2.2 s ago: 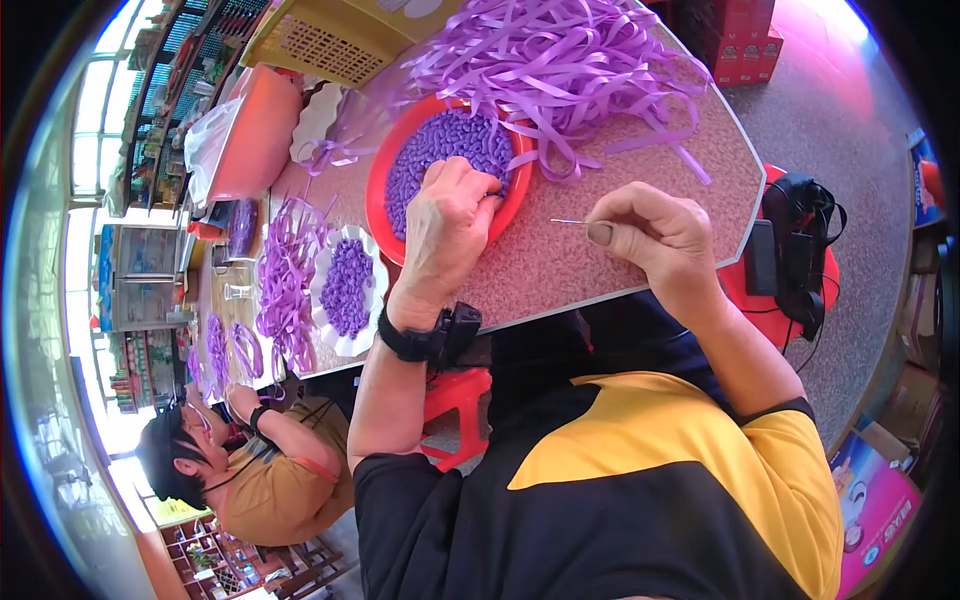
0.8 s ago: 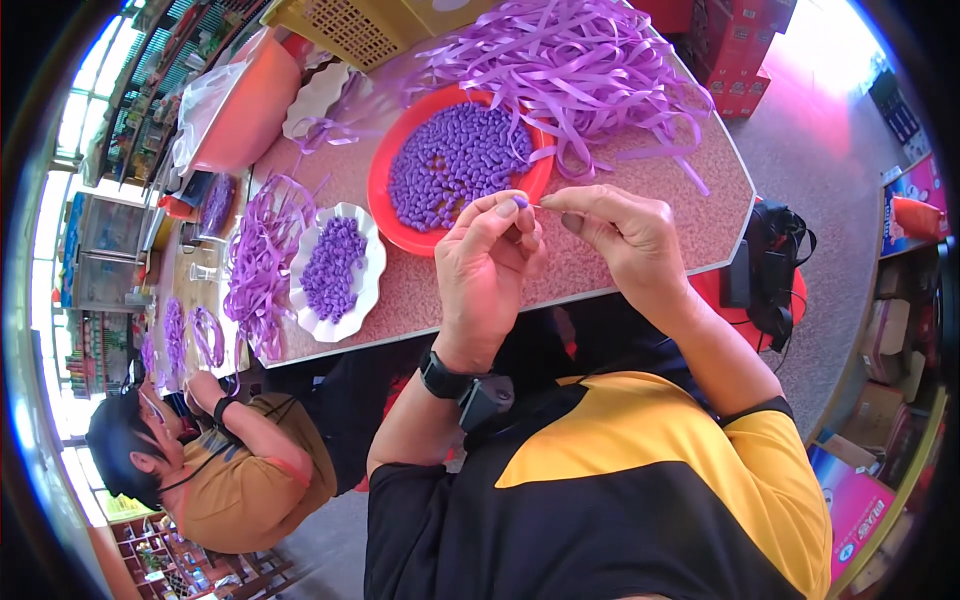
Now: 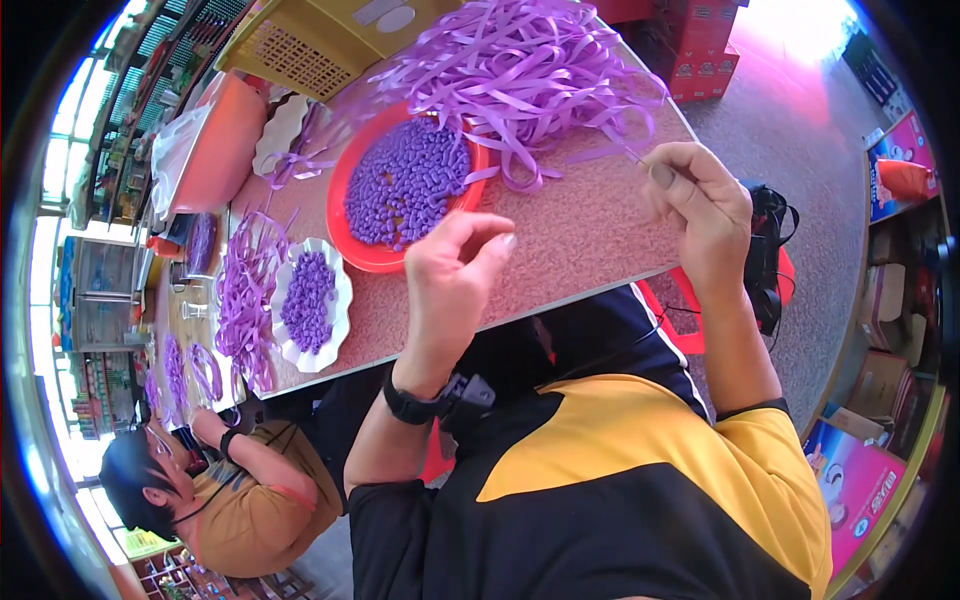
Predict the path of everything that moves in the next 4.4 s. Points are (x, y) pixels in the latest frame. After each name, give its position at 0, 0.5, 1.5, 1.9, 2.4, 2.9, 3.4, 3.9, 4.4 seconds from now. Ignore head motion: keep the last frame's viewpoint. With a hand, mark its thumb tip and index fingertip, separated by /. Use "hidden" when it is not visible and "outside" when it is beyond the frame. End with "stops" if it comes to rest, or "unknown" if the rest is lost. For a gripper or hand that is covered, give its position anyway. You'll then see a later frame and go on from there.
thin metal needle: (636, 157) (652, 166) (546, 196) (500, 212) (481, 235) (460, 267) (454, 286) (455, 290) (457, 294)
purple ribbon strip: (521, 180) (544, 196) (457, 255) (453, 267) (450, 292) (464, 302) (472, 307) (474, 317) (475, 320)
left hand: (500, 234)/(501, 220) (519, 203)/(510, 183) (436, 285)/(427, 261) (372, 304)/(365, 263) (372, 329)/(368, 284) (421, 306)/(433, 299) (436, 307)/(445, 299) (439, 312)/(445, 309) (440, 317)/(449, 312)
right hand: (657, 166)/(642, 159) (674, 172)/(657, 166) (477, 205)/(469, 208) (524, 218)/(515, 219) (500, 245)/(497, 246) (498, 250)/(485, 241) (494, 284)/(468, 276) stops

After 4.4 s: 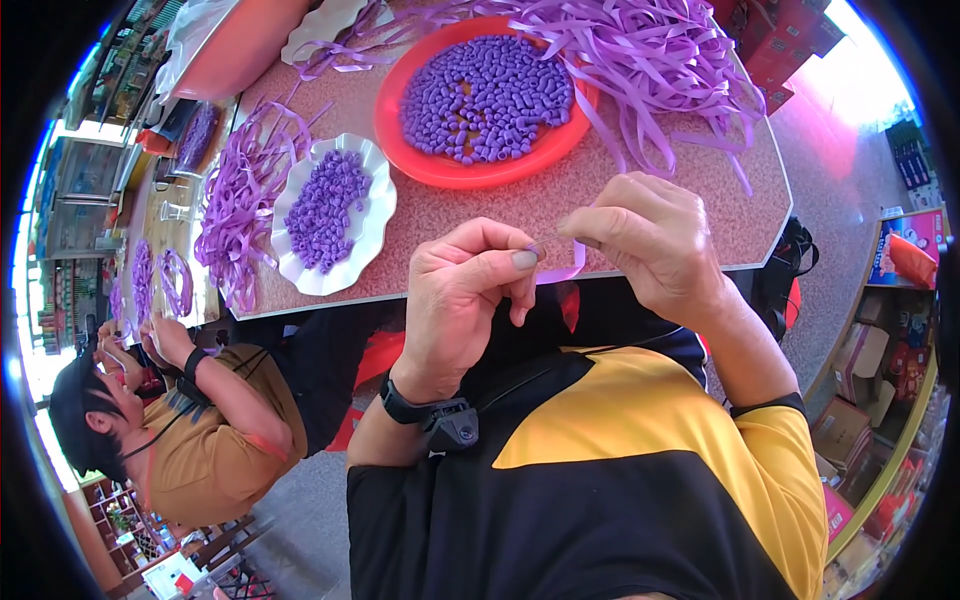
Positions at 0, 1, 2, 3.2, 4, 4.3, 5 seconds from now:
thin metal needle: (550, 234) (555, 247) (599, 241) (896, 157) (725, 124) (654, 127) (581, 156)
purple ribbon strip: (576, 268) (568, 266) (592, 228) (545, 194) (367, 38) hidden hidden
left hand: (522, 255)/(531, 253) (525, 256)/(526, 257) (575, 250)/(577, 242) (533, 202)/(533, 199) (344, 38)/(332, 14) (498, 142)/(490, 129) (500, 140)/(511, 142)
right hand: (593, 242)/(579, 223) (619, 232)/(607, 212) (637, 241)/(628, 233) (862, 192)/(856, 166) (688, 111)/(673, 109) (676, 149)/(665, 144) (628, 169)/(609, 154)

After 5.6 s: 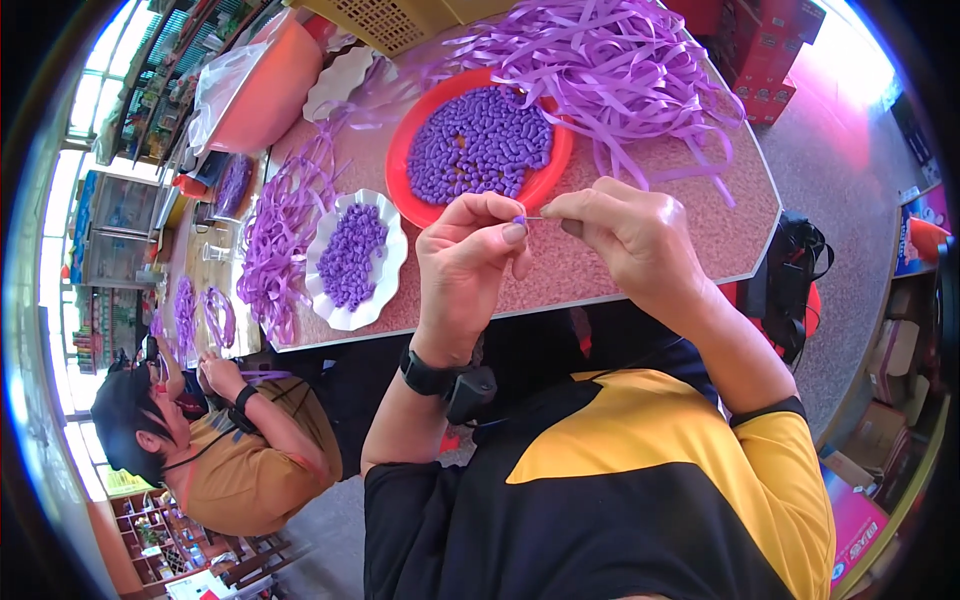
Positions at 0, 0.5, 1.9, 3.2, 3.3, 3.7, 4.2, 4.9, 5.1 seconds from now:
thin metal needle: (537, 217) (553, 228) (575, 253) (584, 272) (584, 272) (584, 265) (580, 259) (582, 271) (582, 270)
small purple bead: (519, 220) (537, 227) (559, 251) (569, 268) (570, 268) (566, 266) (558, 260) (564, 270) (563, 267)
left hand: (512, 227)/(513, 210) (529, 235)/(530, 220) (577, 265)/(552, 242) (576, 282)/(575, 254) (576, 282)/(575, 255) (573, 279)/(569, 254) (567, 275)/(559, 248) (570, 283)/(562, 264) (570, 281)/(564, 262)
right hand: (585, 219)/(561, 208) (590, 228)/(573, 219) (595, 253)/(593, 241) (602, 280)/(589, 269) (602, 279)/(588, 269) (599, 276)/(591, 264) (601, 270)/(597, 257) (599, 279)/(595, 266) (600, 280)/(596, 267)

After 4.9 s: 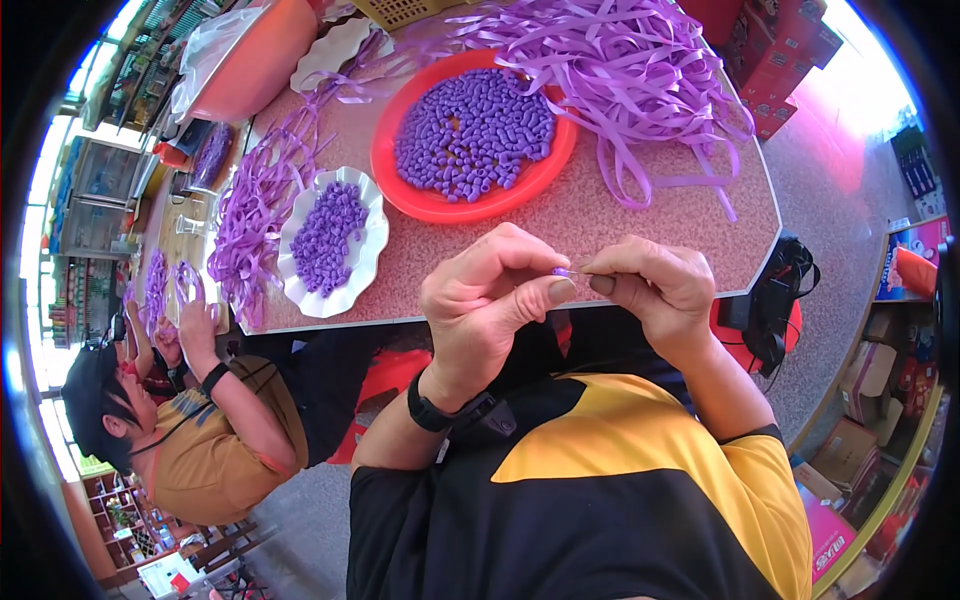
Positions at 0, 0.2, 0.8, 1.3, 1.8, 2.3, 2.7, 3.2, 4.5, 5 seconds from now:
thin metal needle: (578, 273) (577, 273) (574, 268) (568, 261) (645, 210) (630, 204) (639, 213) (632, 216) (551, 218) (555, 230)
small purple bead: (559, 271) (559, 268) (553, 260) (557, 256) (650, 217) hidden hidden hidden hidden hidden
left hand: (565, 286)/(558, 264) (565, 283)/(560, 263) (557, 273)/(550, 256) (557, 265)/(555, 245) (499, 172)/(495, 161) (497, 170)/(498, 160) (498, 167)/(498, 161) (503, 167)/(499, 163) (528, 225)/(519, 213) (543, 235)/(539, 216)
right hand: (594, 283)/(592, 270) (595, 284)/(593, 271) (595, 278)/(592, 267) (587, 274)/(583, 259) (654, 228)/(641, 203) (657, 234)/(639, 204) (657, 234)/(652, 219) (652, 234)/(647, 223) (598, 231)/(571, 210) (598, 238)/(569, 216)

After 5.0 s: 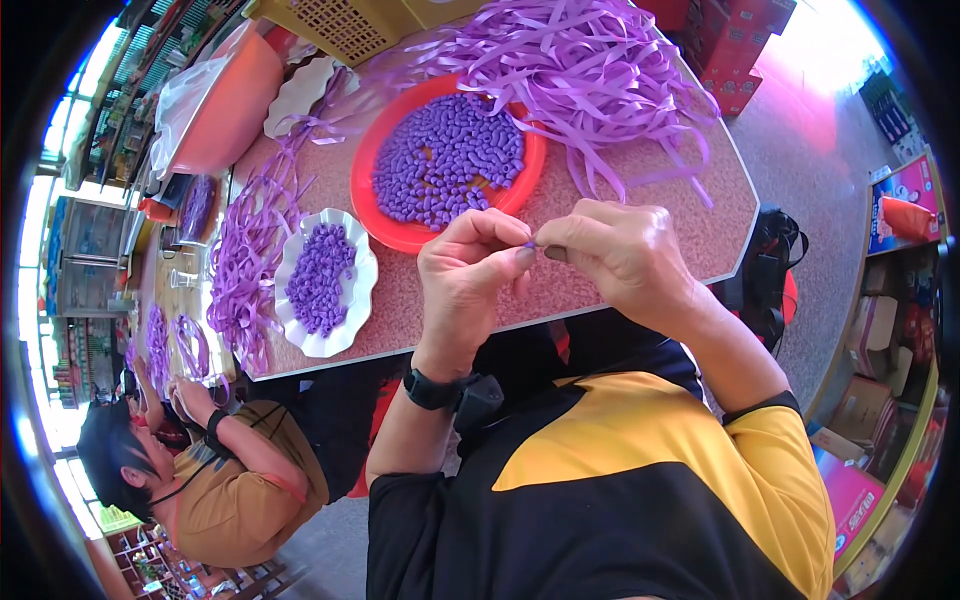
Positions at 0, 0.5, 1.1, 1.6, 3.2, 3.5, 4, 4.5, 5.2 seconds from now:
thin metal needle: (535, 244) (641, 200) (753, 158) hidden (514, 233) (509, 259) (514, 261) (515, 268) (519, 282)
purple ribbon strip: (603, 187) (603, 187) (578, 223) (554, 256) (522, 272) (518, 281) (523, 297) (523, 298) (519, 290)
left hand: (524, 251)/(518, 234) (583, 248)/(582, 235) (626, 179)/(615, 172) (509, 269)/(519, 267) (461, 277)/(473, 274) (472, 273)/(482, 274) (479, 277)/(490, 274) (479, 278)/(490, 277) (492, 292)/(498, 283)
right hand: (578, 245)/(547, 230) (695, 196)/(673, 172) (763, 172)/(737, 168) (569, 207)/(559, 212) (543, 234)/(534, 224) (539, 252)/(526, 243) (544, 254)/(533, 247) (547, 259)/(537, 251) (537, 278)/(545, 277)

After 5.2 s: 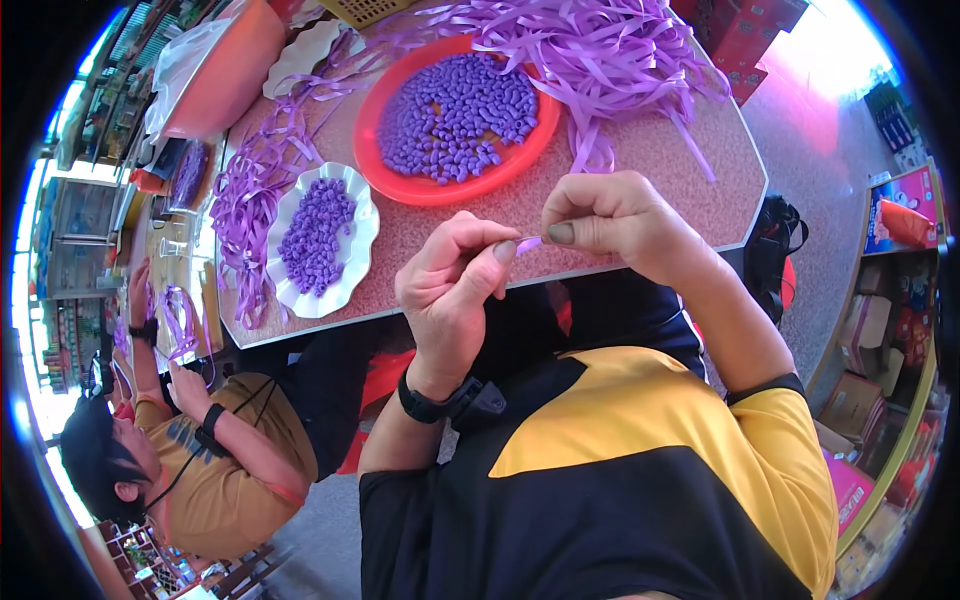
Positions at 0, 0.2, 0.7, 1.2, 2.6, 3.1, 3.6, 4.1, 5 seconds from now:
thin metal needle: (531, 237) (532, 238) (534, 230) (529, 234) (590, 234) hidden hidden hidden (587, 136)
small purple bead: hidden hidden (575, 225) (529, 234) hidden hidden hidden hidden hidden
small purple bead: hidden hidden (565, 228) (517, 236) hidden hidden hidden hidden hidden
purple ribbon strip: (530, 246) (508, 253) (524, 203) (534, 204) (566, 209) (577, 174) (534, 147) (314, 88) hidden
left hand: (504, 244)/(510, 234) (508, 250)/(511, 243) (494, 242)/(489, 239) (505, 245)/(501, 238) (567, 250)/(557, 240) (524, 188)/(518, 185) (450, 60)/(467, 68) (265, 70)/(255, 52) (490, 111)/(496, 109)
right hand: (551, 232)/(558, 233) (553, 237)/(559, 242) (577, 236)/(568, 210) (562, 236)/(554, 225) (630, 234)/(615, 228) (737, 198)/(729, 199) (607, 158)/(600, 165) (668, 90)/(656, 89) (608, 155)/(599, 149)

